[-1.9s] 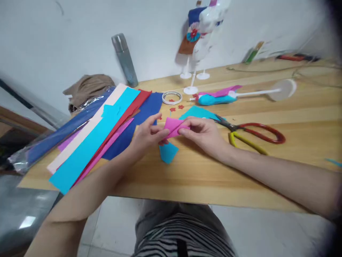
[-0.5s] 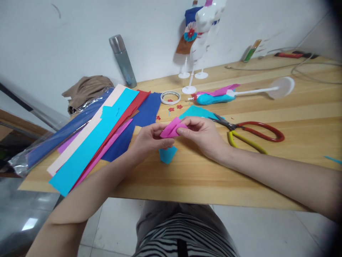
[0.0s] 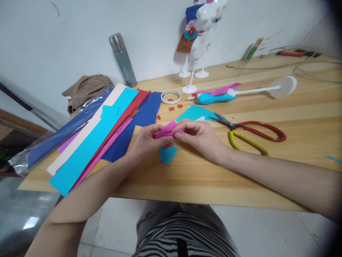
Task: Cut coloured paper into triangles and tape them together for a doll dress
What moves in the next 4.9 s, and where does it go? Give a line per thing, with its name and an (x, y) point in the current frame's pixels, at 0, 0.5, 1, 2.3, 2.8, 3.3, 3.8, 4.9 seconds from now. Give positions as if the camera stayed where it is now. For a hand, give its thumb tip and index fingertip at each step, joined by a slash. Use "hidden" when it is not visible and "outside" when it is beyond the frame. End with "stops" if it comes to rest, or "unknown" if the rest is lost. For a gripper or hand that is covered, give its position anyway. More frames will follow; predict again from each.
left hand: (182, 138)/(172, 135) (180, 137)/(172, 135) (176, 134)/(169, 128) (175, 131)/(180, 127) (177, 138)/(176, 130) (179, 135)/(175, 130) (180, 136)/(176, 132) (167, 123)/(164, 122)
right hand: (170, 135)/(173, 136) (171, 133)/(173, 123) (170, 139)/(176, 131) (171, 132)/(179, 136) (170, 134)/(178, 137) (170, 139)/(172, 122) (166, 141)/(177, 136) (171, 133)/(176, 126)

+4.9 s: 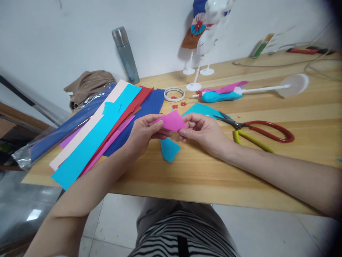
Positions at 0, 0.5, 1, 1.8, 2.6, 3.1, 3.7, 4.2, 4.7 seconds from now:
magenta paper piece: (173, 121) (174, 128) (172, 132) (175, 125) (175, 132) (173, 130) (170, 132) (181, 144) (177, 131)
left hand: (171, 120)/(167, 119) (168, 115)/(169, 120) (174, 123)/(161, 133) (159, 104)/(161, 127) (161, 108)/(161, 128) (167, 112)/(160, 131) (168, 123)/(161, 129) (187, 142)/(172, 145) (183, 131)/(170, 140)
right hand: (175, 130)/(179, 124) (179, 128)/(181, 133) (174, 128)/(185, 134) (175, 126)/(189, 132) (173, 132)/(189, 137) (173, 132)/(190, 136) (174, 136)/(182, 134) (177, 135)/(183, 135) (173, 137)/(180, 134)

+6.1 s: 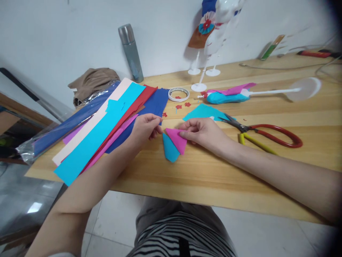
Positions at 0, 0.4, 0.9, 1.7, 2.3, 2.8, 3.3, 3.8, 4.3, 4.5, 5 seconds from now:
pale pink paper piece: (212, 119) (212, 119) (212, 119) (201, 123) (180, 115) (181, 96) (184, 99) (177, 88) (179, 88) (179, 88) (180, 93)
large turquoise paper scrap: (204, 112) (204, 112) (196, 113) (194, 110) (194, 101) (194, 87) stops
left hand: (159, 120)/(161, 123) (159, 122)/(162, 124) (160, 120)/(158, 124) (147, 97)/(149, 121) (185, 107)/(180, 113) unknown
right hand: (175, 135)/(181, 134) (178, 133)/(179, 136) (195, 115)/(202, 121) (200, 120)/(201, 122) (179, 112)/(194, 113) (176, 83)/(185, 89) (180, 80)/(189, 90) (190, 88)/(178, 84) (181, 88)/(186, 96) (180, 86)/(188, 94) (180, 84)/(184, 82)

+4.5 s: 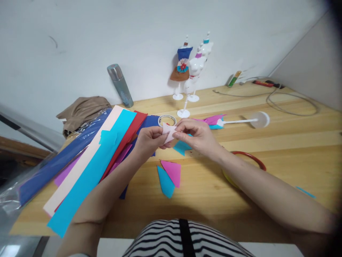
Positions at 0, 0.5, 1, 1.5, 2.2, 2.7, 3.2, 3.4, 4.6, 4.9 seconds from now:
pale pink paper piece: (169, 133) (170, 138) (172, 135) (172, 134) (169, 131) (164, 136) (164, 136) (163, 137) (166, 138) (166, 138)
left hand: (175, 137)/(168, 139) (173, 137)/(166, 138) (178, 137)/(173, 136) (175, 134)/(170, 136) (166, 127)/(163, 135) (163, 126)/(161, 132) (163, 126)/(162, 129) (163, 127)/(163, 127) (170, 135)/(168, 126) (169, 136)/(167, 126)
right hand: (170, 134)/(177, 138) (170, 134)/(173, 128) (172, 128)/(179, 130) (173, 126)/(180, 129) (171, 133)/(176, 126) (175, 134)/(167, 136) (173, 136)/(169, 138) (172, 138)/(171, 144) (168, 137)/(175, 145) (167, 138)/(177, 145)

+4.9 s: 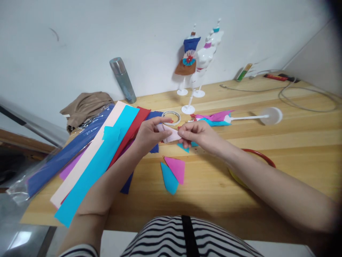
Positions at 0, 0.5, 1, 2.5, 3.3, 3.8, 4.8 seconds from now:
left hand: (173, 132)/(172, 122) (174, 130)/(170, 125) (176, 128)/(171, 126) (173, 124)/(167, 129) (173, 121)/(167, 134) (170, 119)/(168, 131) (164, 127)/(169, 124)

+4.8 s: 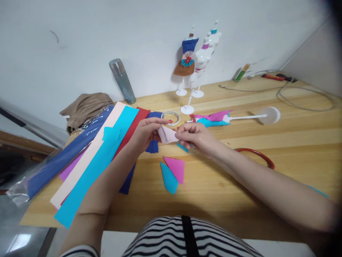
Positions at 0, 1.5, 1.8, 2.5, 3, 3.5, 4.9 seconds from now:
pale pink paper piece: (168, 135) (172, 142) (173, 138) (176, 140) (174, 141) (173, 140) (177, 145)
left hand: (164, 127)/(168, 124) (180, 135)/(172, 137) (177, 128)/(166, 135) (176, 121)/(171, 133) (180, 129)/(166, 135) (174, 128)/(165, 132) (175, 132)/(168, 137)
right hand: (171, 136)/(180, 140) (167, 137)/(177, 142) (175, 129)/(179, 135) (172, 140)/(181, 140) (171, 142)/(179, 143) (169, 142)/(180, 144) (172, 144)/(182, 145)

